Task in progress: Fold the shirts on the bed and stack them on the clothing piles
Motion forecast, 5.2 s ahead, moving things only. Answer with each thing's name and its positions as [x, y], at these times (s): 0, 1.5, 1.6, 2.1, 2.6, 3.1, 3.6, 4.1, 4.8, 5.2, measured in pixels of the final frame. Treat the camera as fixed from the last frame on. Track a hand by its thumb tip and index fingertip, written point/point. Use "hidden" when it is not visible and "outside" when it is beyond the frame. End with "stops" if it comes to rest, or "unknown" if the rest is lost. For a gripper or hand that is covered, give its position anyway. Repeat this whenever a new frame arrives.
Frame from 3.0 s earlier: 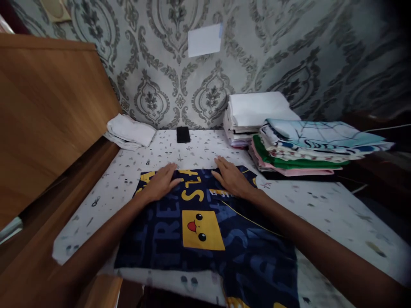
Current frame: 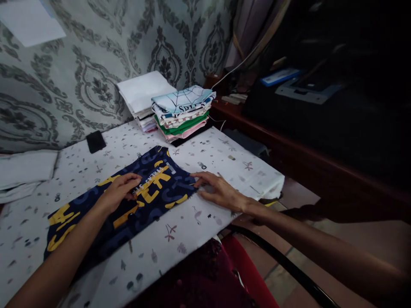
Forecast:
navy shirt with yellow letters: [122, 205] [123, 200] [123, 198] [125, 197] [120, 204] stops
left hand: [145, 179]/[142, 179] [148, 171]/[146, 175] [147, 171]/[146, 174] [150, 174]/[152, 171] [159, 181]/[162, 169] [161, 160]/[162, 151] [68, 220]/[77, 219] [100, 233]/[94, 239] [47, 264]/[54, 257] [50, 257]/[44, 261]
right hand: [201, 192]/[189, 176] [196, 186]/[188, 181] [196, 187]/[189, 184] [207, 169]/[200, 168] [179, 181]/[172, 181] [156, 184]/[154, 170] [150, 185]/[147, 172] [143, 190]/[142, 175] stops

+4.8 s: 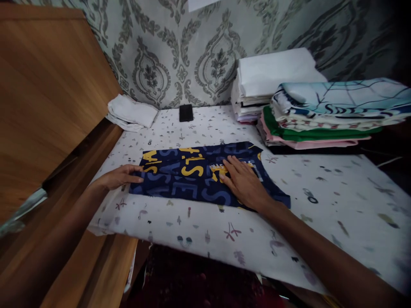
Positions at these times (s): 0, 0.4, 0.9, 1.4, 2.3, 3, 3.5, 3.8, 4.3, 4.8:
left hand: [145, 182]/[146, 179] [145, 178]/[139, 177] [140, 169]/[140, 167] [144, 158]/[146, 160] [148, 166]/[151, 161] [159, 167]/[162, 160] [208, 186]/[208, 184] [178, 191]/[174, 188] [140, 191]/[139, 189] [142, 184]/[140, 179]
right hand: [220, 174]/[221, 161] [221, 175]/[221, 161] [220, 175]/[220, 161] [163, 173]/[159, 169] [151, 167]/[144, 164] [195, 153]/[193, 146] [209, 168]/[207, 157] [209, 169]/[208, 159] [209, 169]/[208, 158] [190, 209]/[187, 204]

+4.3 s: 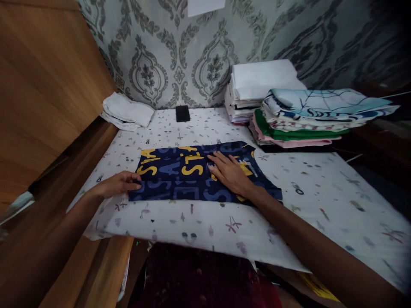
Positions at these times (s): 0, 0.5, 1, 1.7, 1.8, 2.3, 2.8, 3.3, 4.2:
left hand: [144, 189]/[141, 188] [146, 182]/[141, 178] [148, 179]/[145, 171] [169, 163]/[165, 150] [165, 162]/[161, 150] [154, 159]/[158, 152] [149, 155]/[149, 154] [141, 153]/[149, 148] [165, 161]/[163, 148]
right hand: [210, 166]/[208, 156] [195, 205]/[191, 201] [208, 184]/[199, 176] [216, 158]/[219, 147] [218, 158]/[222, 147] [234, 151]/[232, 144] [230, 154]/[231, 147] [230, 155]/[230, 147] [234, 150]/[234, 142]

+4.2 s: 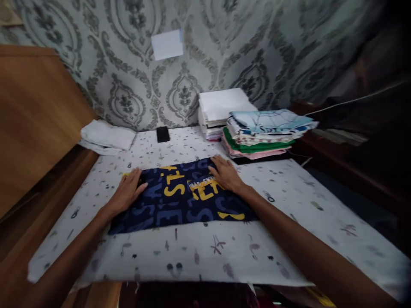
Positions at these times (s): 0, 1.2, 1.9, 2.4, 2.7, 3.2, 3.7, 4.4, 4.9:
navy shirt with yellow letters: [182, 194] [182, 194] [178, 195] [184, 194] [194, 194] [198, 193] stops
left hand: [145, 185]/[143, 172] [121, 176]/[122, 173] [125, 176]/[119, 174] [133, 166]/[135, 165] [162, 161]/[160, 160] [178, 166]/[180, 166] [185, 165]/[185, 167] [177, 182]/[177, 170] [172, 183]/[168, 169]
right hand: [209, 167]/[209, 159] [128, 239]/[132, 234] [118, 232]/[114, 231] [128, 220]/[132, 216] [167, 217]/[178, 211] [188, 210]/[194, 205] [195, 215]/[193, 204] [184, 184]/[176, 178] [173, 178]/[174, 168]

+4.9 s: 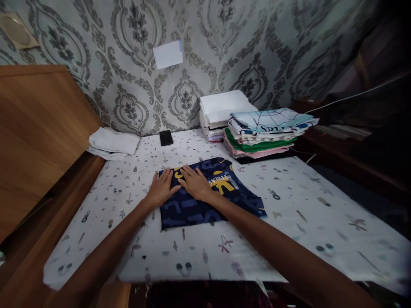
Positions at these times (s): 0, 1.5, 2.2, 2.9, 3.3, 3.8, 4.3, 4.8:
navy shirt with yellow letters: [204, 192] [204, 192] [204, 192] [204, 192] [205, 193] [225, 193] stops
left hand: [178, 185]/[174, 172] [165, 174]/[168, 167] [167, 233]/[163, 229] [159, 194]/[153, 191] [176, 188]/[166, 187] [228, 174]/[225, 174] [235, 175]/[228, 164] [227, 173]/[227, 166]
right hand: [179, 180]/[179, 170] [171, 185]/[177, 170] [170, 186]/[176, 171] [193, 157]/[185, 160] [200, 164]/[189, 164] [241, 163]/[218, 165] [248, 154]/[226, 154] [229, 163]/[221, 156]

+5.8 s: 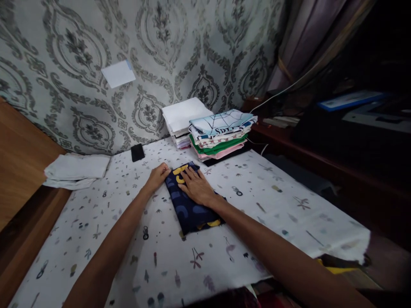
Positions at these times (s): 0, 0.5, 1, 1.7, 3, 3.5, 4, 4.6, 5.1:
navy shirt with yellow letters: [194, 198] [194, 198] [194, 198] [195, 197] [211, 120] [217, 128] [232, 125] stops
white garment: [78, 167] [78, 167] [78, 167] [78, 167] [78, 167] [78, 167] [78, 167] [73, 162] [78, 185]
left hand: [171, 169]/[167, 171] [186, 230]/[181, 225] [189, 217]/[189, 216] [168, 191]/[163, 186] [184, 115]/[179, 111] [195, 117]/[192, 115] [142, 166]/[145, 161] [87, 173]/[91, 173] [122, 184]/[115, 190]
right hand: [178, 183]/[179, 172] [178, 184]/[177, 173] [178, 184]/[179, 172] [186, 171]/[181, 159] [248, 94]/[250, 94] [252, 109]/[252, 104] unknown

